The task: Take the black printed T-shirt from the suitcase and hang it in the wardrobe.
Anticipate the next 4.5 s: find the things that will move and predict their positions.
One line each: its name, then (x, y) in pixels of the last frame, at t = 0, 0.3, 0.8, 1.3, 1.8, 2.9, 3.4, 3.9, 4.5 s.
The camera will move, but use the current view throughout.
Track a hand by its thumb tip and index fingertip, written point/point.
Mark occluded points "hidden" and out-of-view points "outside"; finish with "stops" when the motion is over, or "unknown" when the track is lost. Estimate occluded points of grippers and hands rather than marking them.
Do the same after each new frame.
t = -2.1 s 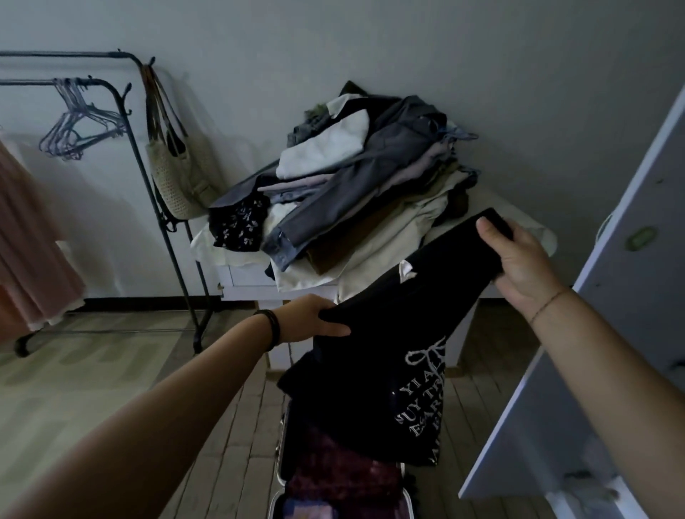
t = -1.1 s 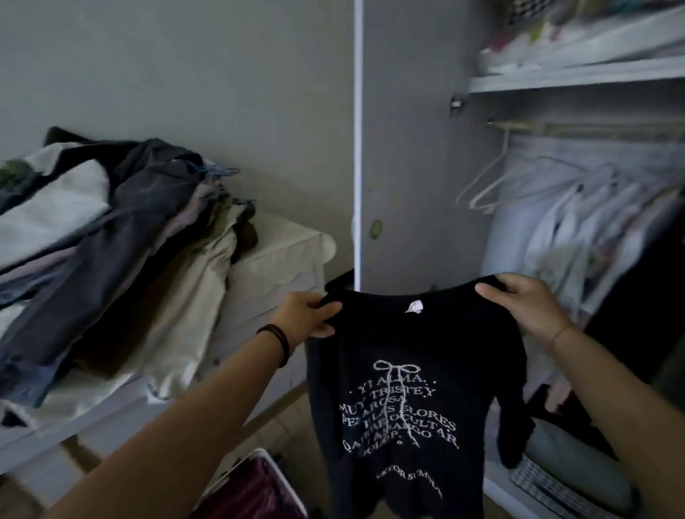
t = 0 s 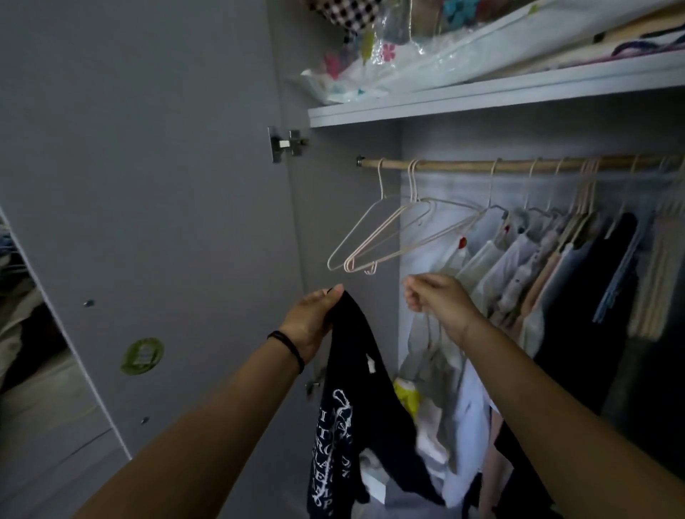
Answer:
black printed T-shirt: (353, 417) (342, 377) (354, 336) (356, 338) (359, 393) (352, 405) (352, 403) (355, 399) (351, 365)
pale pink hanger: (413, 227) (413, 227) (412, 221) (423, 216) (433, 294) (464, 220) (451, 214) (469, 207) (381, 311)
left hand: (343, 289)/(348, 297) (344, 276)/(345, 283) (350, 252)/(353, 257) (359, 249)/(364, 252) (364, 278)/(370, 282) (379, 286)/(374, 299) (362, 267)/(357, 281) (362, 276)/(360, 288) (325, 213)/(322, 223)
right hand: (408, 281)/(404, 288) (386, 242)/(385, 245) (378, 231)/(376, 234) (403, 230)/(403, 224) (414, 293)/(420, 273) (512, 213)/(486, 218) (493, 217)/(474, 222) (509, 215)/(492, 217) (417, 302)/(407, 318)

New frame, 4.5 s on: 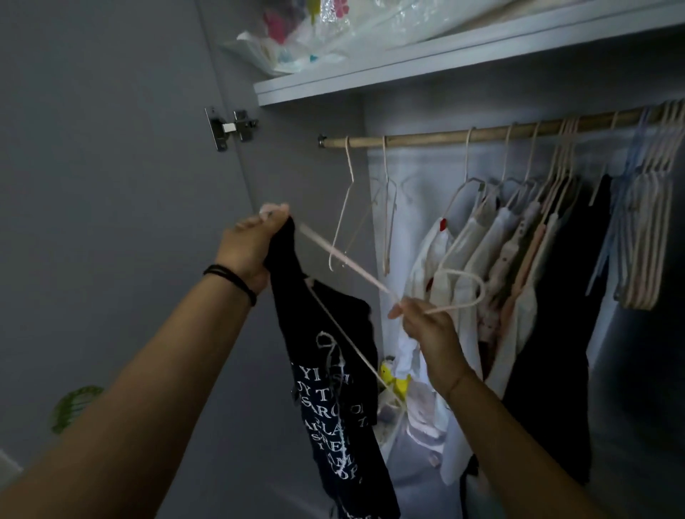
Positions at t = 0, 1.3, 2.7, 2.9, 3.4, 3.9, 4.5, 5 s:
black printed T-shirt: (337, 380) (329, 414) (333, 390) (334, 393) (339, 404) (361, 421) (363, 432) (345, 436)
pale pink hanger: (364, 310) (444, 193) (398, 246) (395, 243) (364, 294) (368, 316) (362, 323) (397, 367)
left hand: (287, 207)/(285, 220) (302, 254)/(296, 270) (310, 235)/(306, 250) (315, 234)/(309, 251) (275, 231)/(277, 249) (244, 261)/(249, 277) (259, 249)/(265, 264) (286, 257)/(278, 276)
right hand: (403, 298)/(394, 317) (489, 210)/(478, 219) (443, 251)/(425, 268) (439, 244)/(423, 259) (409, 294)/(408, 328) (412, 303)/(435, 346) (408, 323)/(393, 337) (402, 367)/(395, 389)

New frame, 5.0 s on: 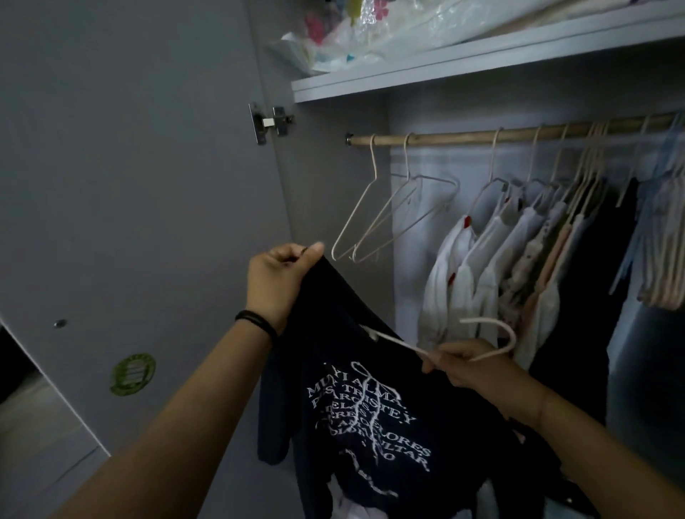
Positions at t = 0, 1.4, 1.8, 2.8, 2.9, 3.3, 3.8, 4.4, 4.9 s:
black printed T-shirt: (375, 412) (419, 424) (418, 410) (431, 406) (437, 405) (491, 415) (455, 395) (345, 310) (386, 279)
pale pink hanger: (423, 353) (388, 288) (401, 274) (430, 265) (440, 268) (478, 265) (436, 237) (398, 194) (385, 190)
left hand: (322, 243)/(316, 261) (327, 297)/(334, 312) (327, 275)/(335, 271) (329, 274)/(317, 272) (373, 288)/(370, 297) (493, 300)/(493, 330) (442, 272)/(452, 274) (391, 236)/(398, 237) (379, 221)/(392, 224)
right hand: (428, 353)/(421, 373) (511, 285)/(509, 299) (523, 276)/(509, 259) (583, 330)/(536, 323) (585, 363)/(536, 351) (492, 328)/(474, 339) (422, 317)/(416, 309) (334, 258)/(344, 250) (322, 249)/(334, 239)

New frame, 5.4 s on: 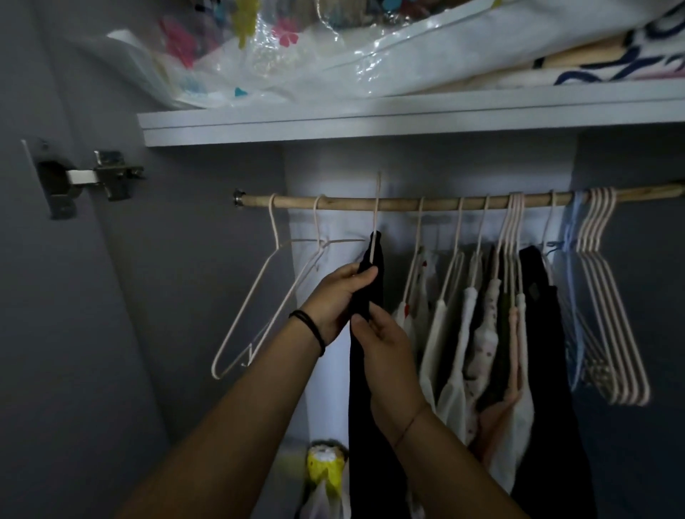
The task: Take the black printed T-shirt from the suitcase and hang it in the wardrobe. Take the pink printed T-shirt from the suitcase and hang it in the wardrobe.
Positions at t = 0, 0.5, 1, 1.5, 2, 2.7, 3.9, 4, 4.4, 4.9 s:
black printed T-shirt: (369, 417) (367, 432) (330, 368) stops
pale pink hanger: (374, 246) (385, 266) (397, 277) stops
left hand: (377, 271)/(384, 271) (378, 297)/(383, 297) (318, 403)/(325, 396) unknown
right hand: (352, 313)/(350, 289) (363, 337)/(370, 312) (334, 436)/(339, 404) outside unknown

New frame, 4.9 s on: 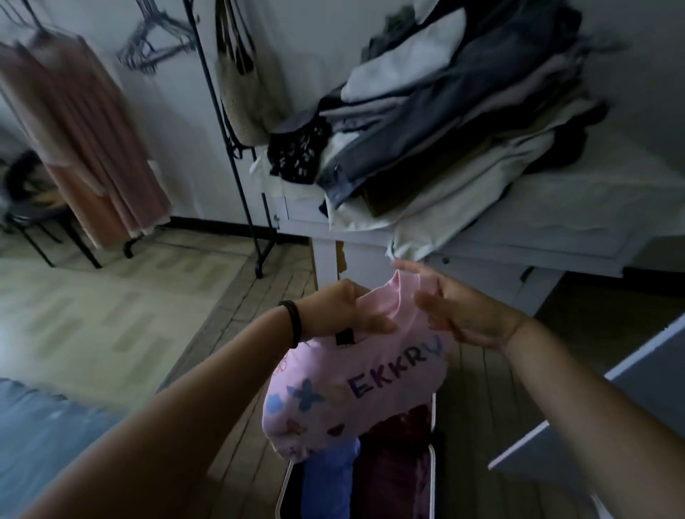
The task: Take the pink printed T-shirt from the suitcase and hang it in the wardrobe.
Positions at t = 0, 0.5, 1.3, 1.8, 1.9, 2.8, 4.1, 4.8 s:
pink printed T-shirt: (359, 375) (444, 327) (410, 289) (407, 341) (413, 351) outside outside outside
left hand: (396, 325)/(380, 324) (354, 317)/(353, 281) (365, 189)/(358, 208) (391, 162)/(394, 185) (404, 175)/(401, 203) outside outside outside
right hand: (406, 295)/(390, 272) (496, 205)/(485, 213) (566, 166)/(549, 160) (594, 202)/(573, 211) (617, 227)/(592, 232) outside unknown

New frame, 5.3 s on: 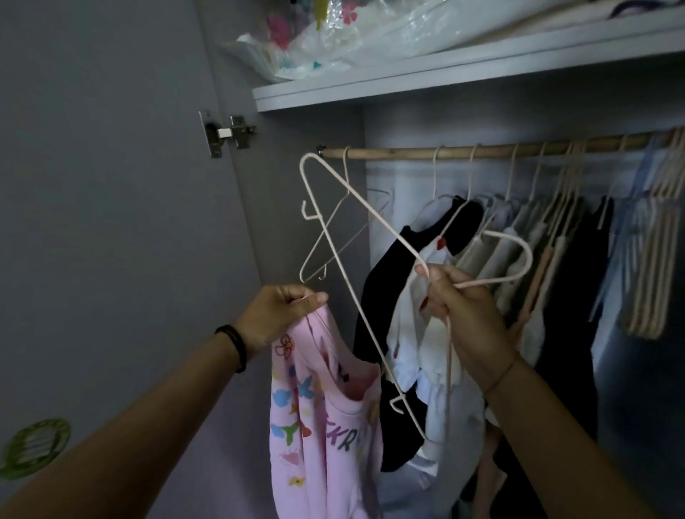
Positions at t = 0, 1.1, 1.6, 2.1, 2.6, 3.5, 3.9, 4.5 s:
pink printed T-shirt: (326, 428) (287, 433) (297, 426) (307, 417) (322, 423) (349, 460) (350, 455) (376, 470)
pale pink hanger: (396, 294) (333, 279) (323, 281) (327, 324) (359, 342) (342, 337) (329, 333) (336, 341)
left hand: (327, 295)/(320, 315) (303, 294)/(304, 313) (290, 285)/(293, 304) (266, 273)/(267, 289) (241, 287)/(248, 302) (307, 325)/(305, 349) (274, 345)/(283, 352) (285, 345)/(295, 351)
right hand: (435, 268)/(415, 266) (381, 283)/(372, 288) (362, 282)/(367, 297) (379, 333)/(375, 344) (401, 348)/(405, 361) (323, 333)/(328, 332) (382, 328)/(372, 314) (464, 380)/(471, 392)

